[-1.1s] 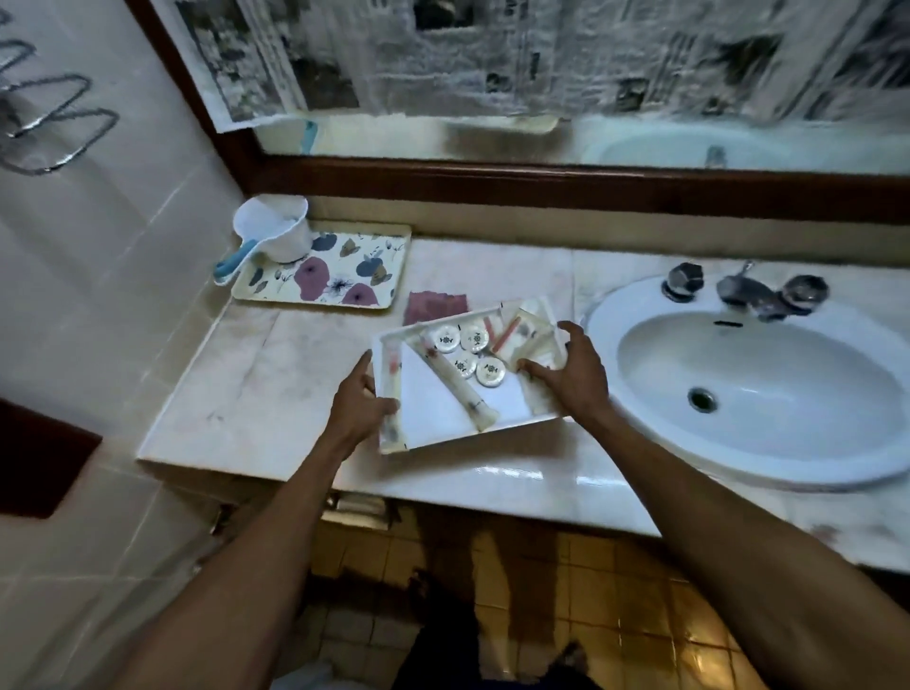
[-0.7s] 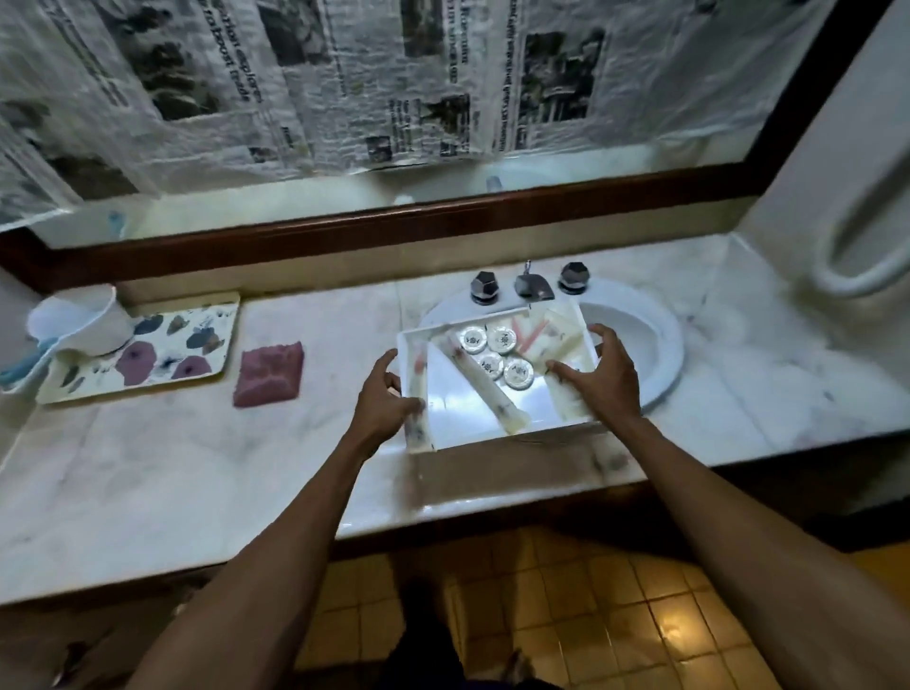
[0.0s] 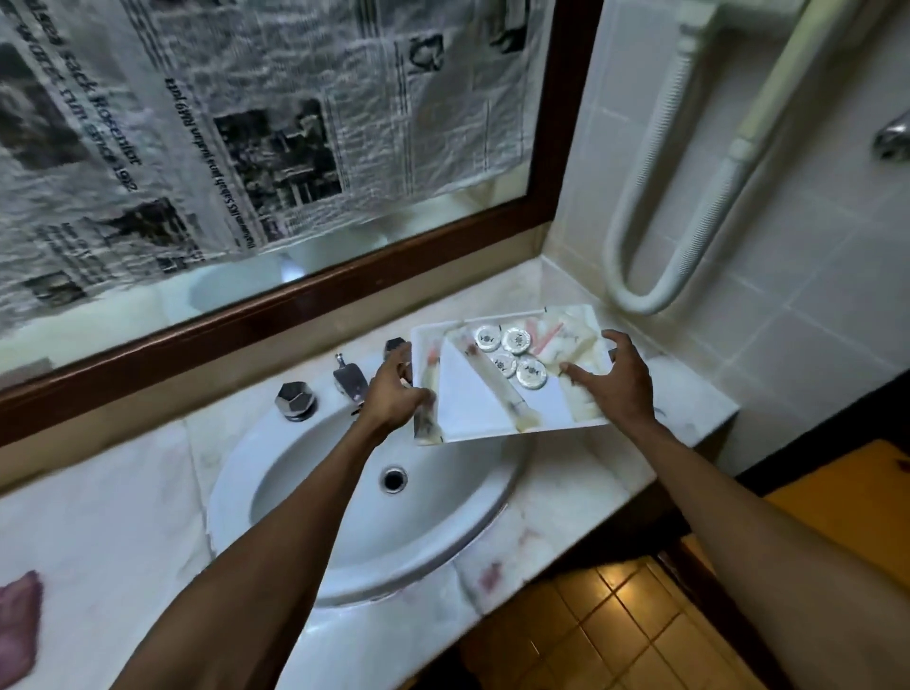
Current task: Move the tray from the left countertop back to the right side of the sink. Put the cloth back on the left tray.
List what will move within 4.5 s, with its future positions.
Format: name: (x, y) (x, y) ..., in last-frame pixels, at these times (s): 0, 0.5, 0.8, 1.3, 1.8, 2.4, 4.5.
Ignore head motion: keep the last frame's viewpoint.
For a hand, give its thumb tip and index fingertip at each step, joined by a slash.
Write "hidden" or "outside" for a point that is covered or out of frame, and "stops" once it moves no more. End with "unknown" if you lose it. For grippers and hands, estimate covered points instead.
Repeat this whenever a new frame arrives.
white tray of toiletries: (512, 373) (512, 308) (514, 292) (518, 280) (525, 277) (532, 266) hidden
left hand: (430, 399)/(419, 349) (447, 332)/(430, 303) (458, 322)/(436, 299) (471, 316)/(445, 297) (484, 297)/(451, 294) (396, 319)/(393, 308) outside
right hand: (562, 368)/(602, 339) (548, 308)/(576, 289) (544, 310)/(563, 274) (554, 314)/(560, 268) (562, 303)/(567, 268) (471, 268)/(471, 272) (56, 551)/(72, 536)

